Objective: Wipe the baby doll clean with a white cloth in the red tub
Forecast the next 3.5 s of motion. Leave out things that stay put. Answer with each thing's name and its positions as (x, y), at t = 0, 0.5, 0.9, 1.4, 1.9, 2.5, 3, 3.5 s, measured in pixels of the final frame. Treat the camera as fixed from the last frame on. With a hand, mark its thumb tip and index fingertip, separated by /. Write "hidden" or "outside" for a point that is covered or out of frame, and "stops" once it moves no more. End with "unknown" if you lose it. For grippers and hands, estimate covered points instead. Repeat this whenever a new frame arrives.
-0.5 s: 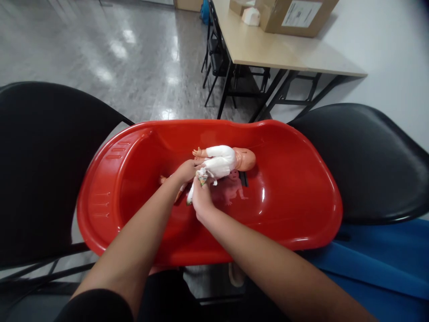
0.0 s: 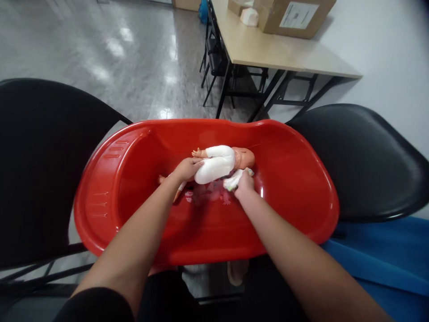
white cloth with green print: (236, 180) (222, 178) (210, 182) (204, 186) (197, 179) (198, 196) (194, 184) (198, 191)
right hand: (244, 168)/(236, 168) (229, 165)/(220, 164) (219, 172)/(211, 171) (206, 181)/(203, 179) (199, 191)/(186, 188) (199, 203)/(194, 199) (197, 194)/(189, 197) (199, 197)/(192, 194)

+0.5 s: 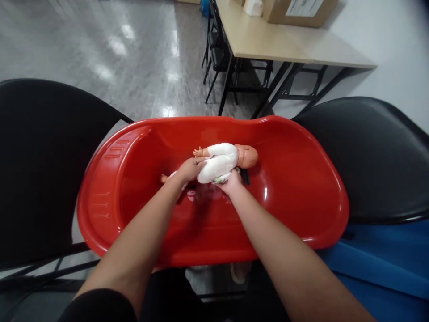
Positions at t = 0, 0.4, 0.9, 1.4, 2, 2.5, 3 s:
white cloth with green print: (225, 177) (212, 181) (206, 185) (198, 178) (200, 195) (196, 183) (200, 190)
right hand: (232, 163)/(222, 162) (222, 170)/(213, 170) (207, 180)/(205, 178) (201, 190)/(188, 187) (202, 202)/(196, 198) (199, 194)/(191, 196) (201, 196)/(194, 193)

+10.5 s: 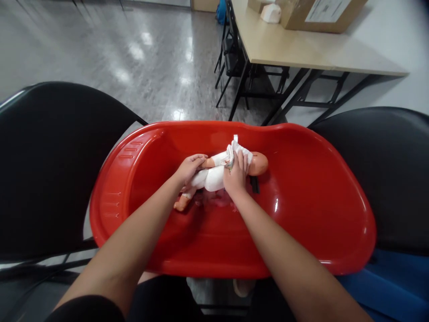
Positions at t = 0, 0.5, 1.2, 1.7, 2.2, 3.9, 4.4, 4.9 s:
baby doll with white body: (221, 174) (221, 174) (220, 174) (220, 176) (223, 176) (230, 179) stops
white cloth with green print: (237, 156) (216, 160) (233, 155) (241, 161) (249, 179) (221, 213) stops
left hand: (207, 159)/(208, 159) (203, 154)/(207, 159) (205, 155)/(207, 159) (214, 165)/(212, 158) (215, 177)/(218, 164) (221, 199)/(228, 182) (219, 194)/(228, 192) (213, 194)/(224, 184)
right hand: (228, 166)/(233, 151) (214, 170)/(215, 156) (245, 159)/(245, 154) (246, 160)/(245, 157) (248, 176)/(248, 172) unknown

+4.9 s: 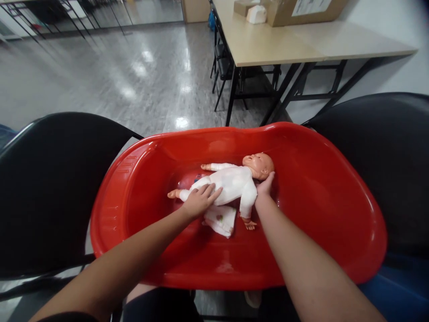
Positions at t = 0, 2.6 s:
left hand: (211, 201)/(221, 190) (219, 223)/(223, 225)
right hand: (272, 173)/(255, 168) (231, 200)/(234, 212)

